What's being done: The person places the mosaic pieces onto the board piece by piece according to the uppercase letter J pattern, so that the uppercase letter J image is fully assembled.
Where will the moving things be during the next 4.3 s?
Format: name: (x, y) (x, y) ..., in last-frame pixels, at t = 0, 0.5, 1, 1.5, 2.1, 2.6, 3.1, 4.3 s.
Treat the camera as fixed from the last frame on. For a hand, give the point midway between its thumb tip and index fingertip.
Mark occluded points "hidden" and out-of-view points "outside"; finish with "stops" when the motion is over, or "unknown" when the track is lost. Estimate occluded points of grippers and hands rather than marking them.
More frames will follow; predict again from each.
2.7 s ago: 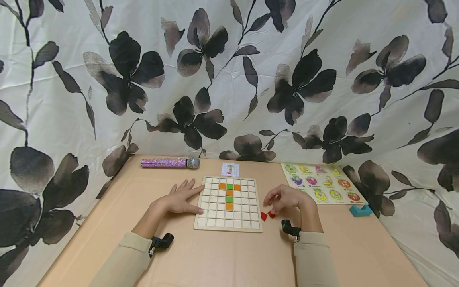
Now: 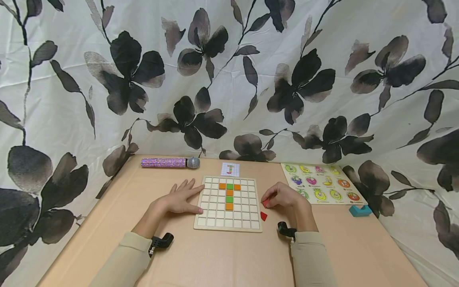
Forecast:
red quarter-circle mosaic piece: (266, 203) (264, 200) (259, 197) (252, 195) (243, 198) (237, 201) (234, 204) (229, 211)
right hand: (263, 205) (262, 201) (258, 198) (250, 197) (240, 199) (236, 203) (232, 205) (226, 213)

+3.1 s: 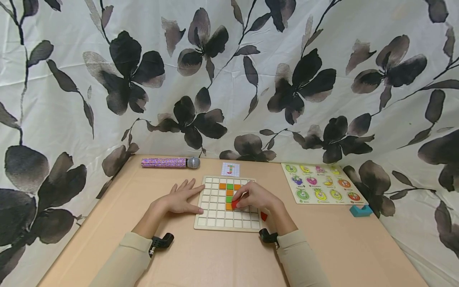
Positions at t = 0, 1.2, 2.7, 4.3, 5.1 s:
red quarter-circle mosaic piece: (235, 204) (230, 211) stops
right hand: (233, 206) (227, 214) (226, 216) (245, 195) (261, 212)

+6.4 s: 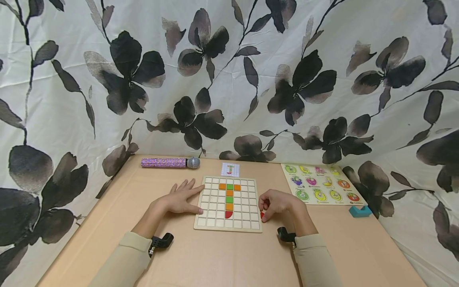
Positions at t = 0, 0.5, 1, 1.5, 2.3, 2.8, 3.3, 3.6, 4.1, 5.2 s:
red quarter-circle mosaic piece: (263, 214) (263, 213) (263, 212) (263, 211) (261, 209) (253, 203) (242, 200) (238, 198) (234, 196) (222, 206)
right hand: (262, 217) (262, 217) (262, 215) (262, 215) (260, 209) (251, 203) (241, 200) (237, 198) (231, 196) (219, 205)

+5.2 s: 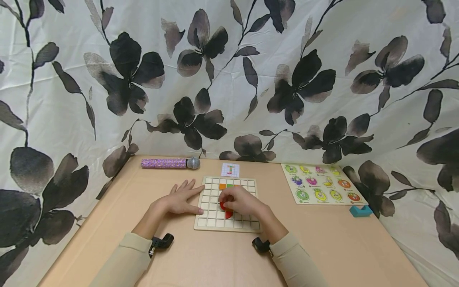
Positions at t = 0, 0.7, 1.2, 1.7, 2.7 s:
right hand: (220, 206) (219, 210) (219, 210) (218, 213) (217, 216)

